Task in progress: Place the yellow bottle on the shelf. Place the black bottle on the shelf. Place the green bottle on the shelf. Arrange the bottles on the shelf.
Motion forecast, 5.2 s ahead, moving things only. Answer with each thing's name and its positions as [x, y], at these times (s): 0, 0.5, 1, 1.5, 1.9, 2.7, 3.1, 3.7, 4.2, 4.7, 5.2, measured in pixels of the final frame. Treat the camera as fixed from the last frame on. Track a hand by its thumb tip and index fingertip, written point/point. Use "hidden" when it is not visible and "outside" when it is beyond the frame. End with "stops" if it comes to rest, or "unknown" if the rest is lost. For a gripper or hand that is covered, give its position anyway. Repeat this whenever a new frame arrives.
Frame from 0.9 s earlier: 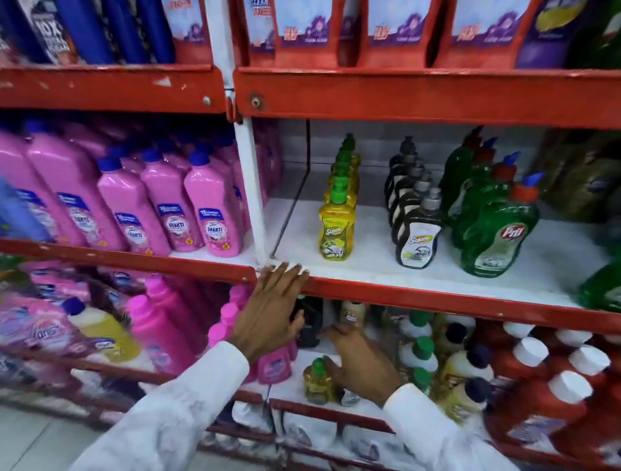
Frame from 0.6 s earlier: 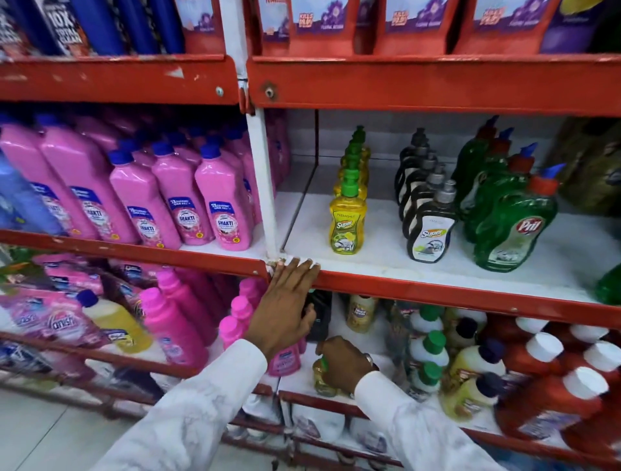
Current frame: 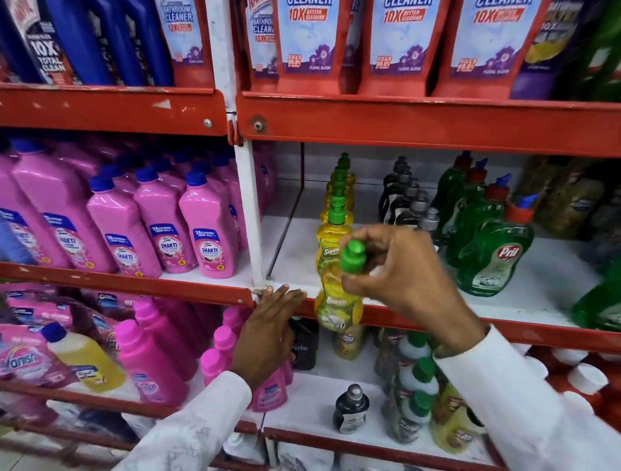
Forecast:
yellow dish soap bottle with green cap: [339, 294] [330, 268] stops
black dish soap bottle with grey cap: [351, 410] [351, 410] [351, 410] [354, 413] [415, 350] [425, 277] [426, 272] stops
green Pril bottle: [602, 302] [602, 302] [602, 302] [602, 302] [602, 302] [602, 302] [602, 302] outside [566, 273] [524, 273] [513, 271]
left hand: [286, 329]/[304, 294] [292, 334]/[303, 293] [302, 342]/[302, 294] [308, 342]/[302, 294] [365, 334]/[370, 308] [383, 338]/[384, 305] [447, 341]/[456, 311] [452, 342]/[463, 315] [451, 340]/[463, 316] [503, 311]/[485, 284] [496, 305]/[477, 282]
right hand: [345, 284]/[340, 251] [328, 254]/[326, 224] [370, 342]/[366, 320] [358, 410]/[350, 398] [413, 340]/[414, 311] [424, 256]/[430, 228] [503, 259]/[508, 242] [607, 278]/outside [501, 270]/[554, 262] [523, 305]/[527, 280] [521, 307]/[519, 288]

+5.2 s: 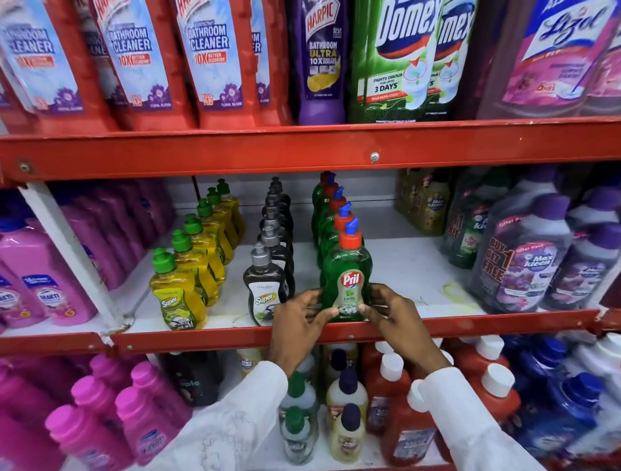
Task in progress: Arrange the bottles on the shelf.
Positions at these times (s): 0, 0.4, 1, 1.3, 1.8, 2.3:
left hand: [337, 309]/[324, 290] [306, 316]/[302, 301] [262, 319]/[259, 295] [265, 316]/[261, 293] [142, 328]/[152, 321] [165, 322]/[168, 300]
right hand: [360, 308]/[362, 289] [373, 307]/[378, 293] [282, 311]/[288, 290] [286, 311]/[295, 293] [239, 319]/[231, 308] [197, 318]/[199, 298]

